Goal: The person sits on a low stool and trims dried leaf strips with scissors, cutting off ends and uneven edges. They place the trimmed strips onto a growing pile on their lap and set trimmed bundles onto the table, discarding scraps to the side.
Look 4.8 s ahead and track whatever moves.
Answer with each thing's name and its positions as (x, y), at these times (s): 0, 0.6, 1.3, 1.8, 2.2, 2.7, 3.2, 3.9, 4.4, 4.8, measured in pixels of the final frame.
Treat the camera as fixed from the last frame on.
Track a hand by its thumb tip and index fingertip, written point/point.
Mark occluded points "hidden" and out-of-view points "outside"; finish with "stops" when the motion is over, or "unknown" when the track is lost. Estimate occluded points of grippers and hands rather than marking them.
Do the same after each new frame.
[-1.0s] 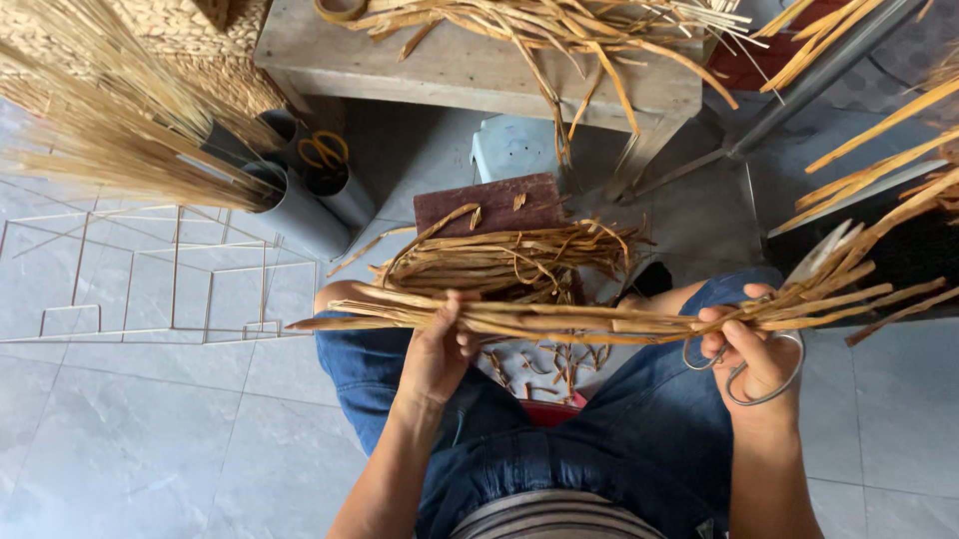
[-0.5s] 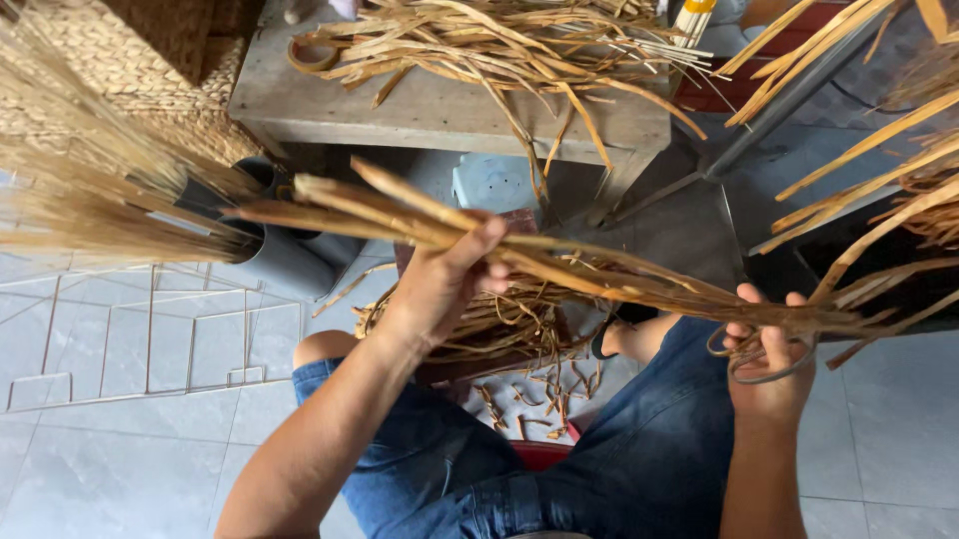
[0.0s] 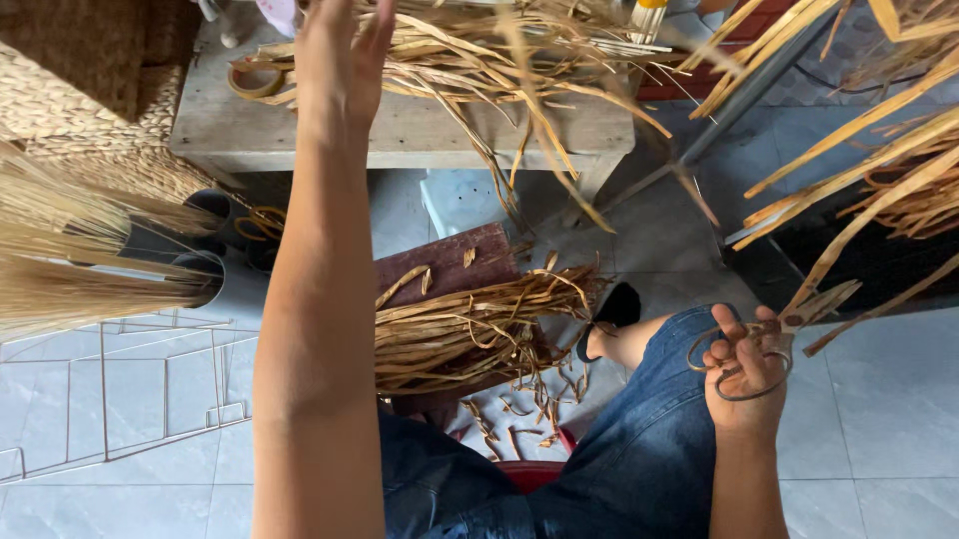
metal scissors: (772, 332) (758, 327) (739, 326) (540, 414) (536, 420) (550, 419) (475, 474) (545, 460) (535, 490) (559, 420)
dried leaf strip: (397, 286) (376, 311) (407, 286) (499, 378) (518, 396) (447, 412) (305, 535) (438, 504) (441, 426) (457, 422)
left hand: outside (339, 293)/(339, 286) (394, 317)/(398, 306) (477, 430)/(505, 424) (497, 451)/(525, 443) (422, 468)/(460, 449) outside (411, 445)/(437, 431) (446, 430)/(465, 410) (468, 445)/(488, 433)
right hand: (741, 342)/(764, 312) (731, 336)/(743, 313) (706, 337)/(722, 304) (530, 477)/(548, 397) (523, 474)/(540, 401) (520, 494)/(525, 425) (482, 513)/(470, 469) (517, 480)/(518, 458) (513, 508)/(507, 458) (556, 456)/(543, 423)

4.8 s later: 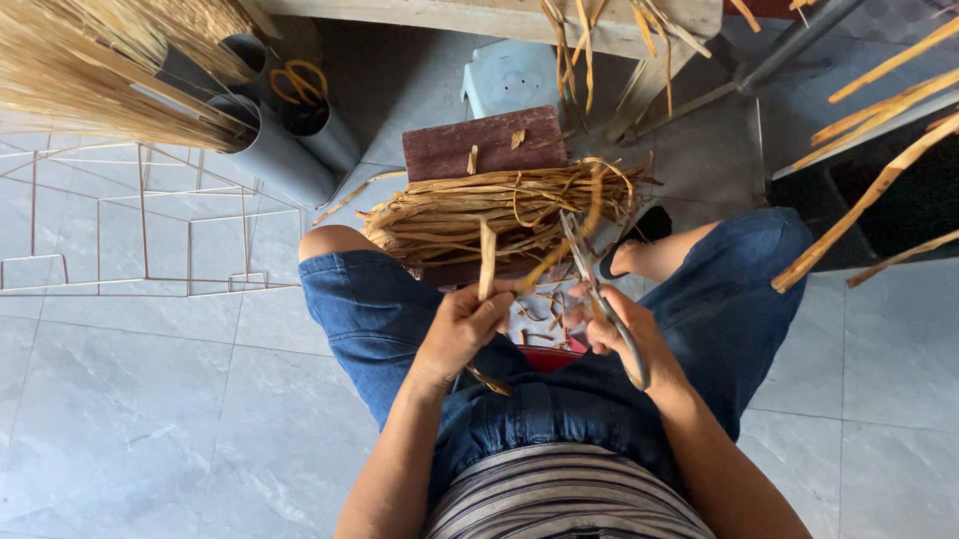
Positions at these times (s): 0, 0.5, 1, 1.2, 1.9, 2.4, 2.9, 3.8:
metal scissors: (595, 292) (621, 239) (461, 205) (433, 198) (523, 250) (567, 229) (562, 256) (566, 262)
dried leaf strip: (482, 299) (497, 284) (413, 306) (416, 307) (392, 245) (368, 225) (467, 259) (512, 281)
dried leaf strip: hidden hidden hidden hidden (467, 238) (432, 233) (507, 248) (546, 272)
left hand: (506, 298)/(525, 292) (510, 280)/(509, 263) (384, 259)/(400, 253) (389, 259)/(404, 253) (397, 227)/(410, 219) (403, 214)/(412, 199) (511, 264)/(511, 241) (550, 284)/(544, 255)
right hand: (588, 322)/(577, 296) (588, 269)/(602, 233) (478, 227)/(470, 192) (456, 218)/(441, 184) (533, 262)/(530, 235) (559, 258)/(576, 221) (541, 303)/(563, 238) (545, 307)/(571, 250)

